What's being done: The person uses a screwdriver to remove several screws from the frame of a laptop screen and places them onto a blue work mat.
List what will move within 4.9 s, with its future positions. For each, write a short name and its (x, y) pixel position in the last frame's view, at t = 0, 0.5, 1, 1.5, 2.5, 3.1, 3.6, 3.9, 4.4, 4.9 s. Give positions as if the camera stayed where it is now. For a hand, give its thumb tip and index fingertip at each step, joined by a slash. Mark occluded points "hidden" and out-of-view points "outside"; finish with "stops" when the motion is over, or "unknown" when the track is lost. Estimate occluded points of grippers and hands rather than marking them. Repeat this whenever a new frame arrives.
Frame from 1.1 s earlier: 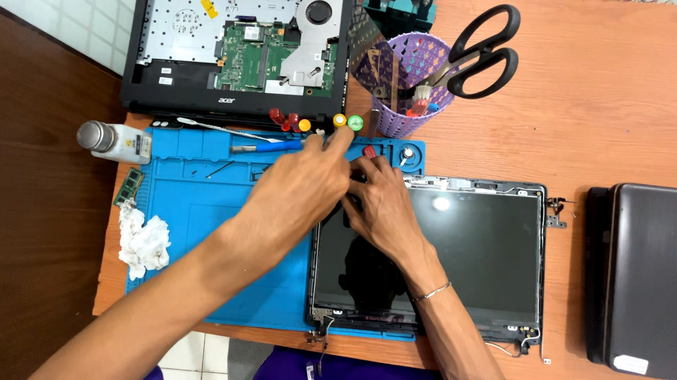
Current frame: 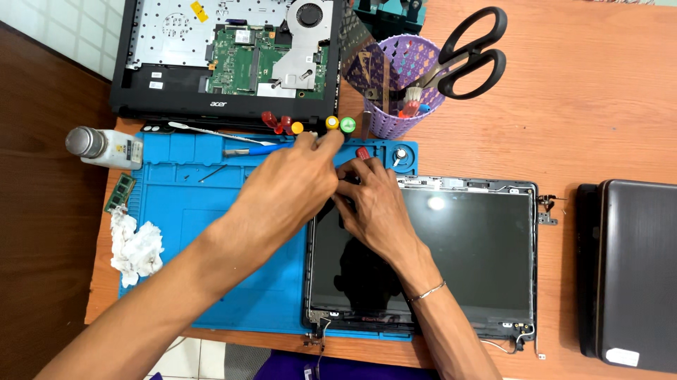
yellow-green screwdriver: hidden hidden hidden hidden (299, 168) (296, 182) (361, 165) (356, 168) (345, 170) (339, 171)
left hand: (311, 178)/(310, 161) (309, 180)/(310, 162) (314, 180)/(315, 165) (312, 186)/(313, 172) (266, 173)/(279, 155) (288, 187)/(277, 189) (351, 171)/(346, 169) (346, 172)/(342, 169) (335, 175)/(332, 170) (329, 176)/(326, 172)
right hand: (337, 201)/(333, 188) (336, 199)/(334, 188) (338, 200)/(336, 187) (337, 199)/(333, 184) (341, 203)/(340, 183) (380, 201)/(384, 182) (411, 163)/(413, 149) (405, 157)/(404, 149) (409, 155)/(409, 149) (412, 152)/(410, 148)

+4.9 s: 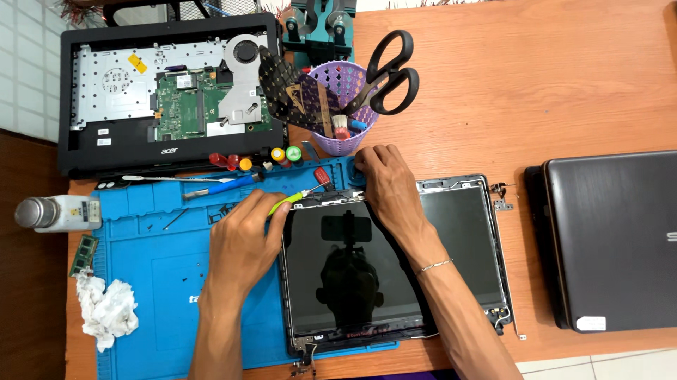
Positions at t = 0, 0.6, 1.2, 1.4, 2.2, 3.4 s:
yellow-green screwdriver: (295, 197) (292, 201) (282, 210) (275, 215) (250, 291) (240, 290)
left hand: (285, 204)/(283, 200) (282, 209)/(282, 203) (273, 218)/(272, 214) (265, 223)/(264, 220) (244, 307)/(274, 311) (232, 301)/(263, 304)
right hand: (364, 165)/(361, 162) (366, 167)/(362, 159) (364, 168)/(365, 164) (370, 172)/(367, 163) (482, 272)/(506, 242) (482, 284)/(493, 255)

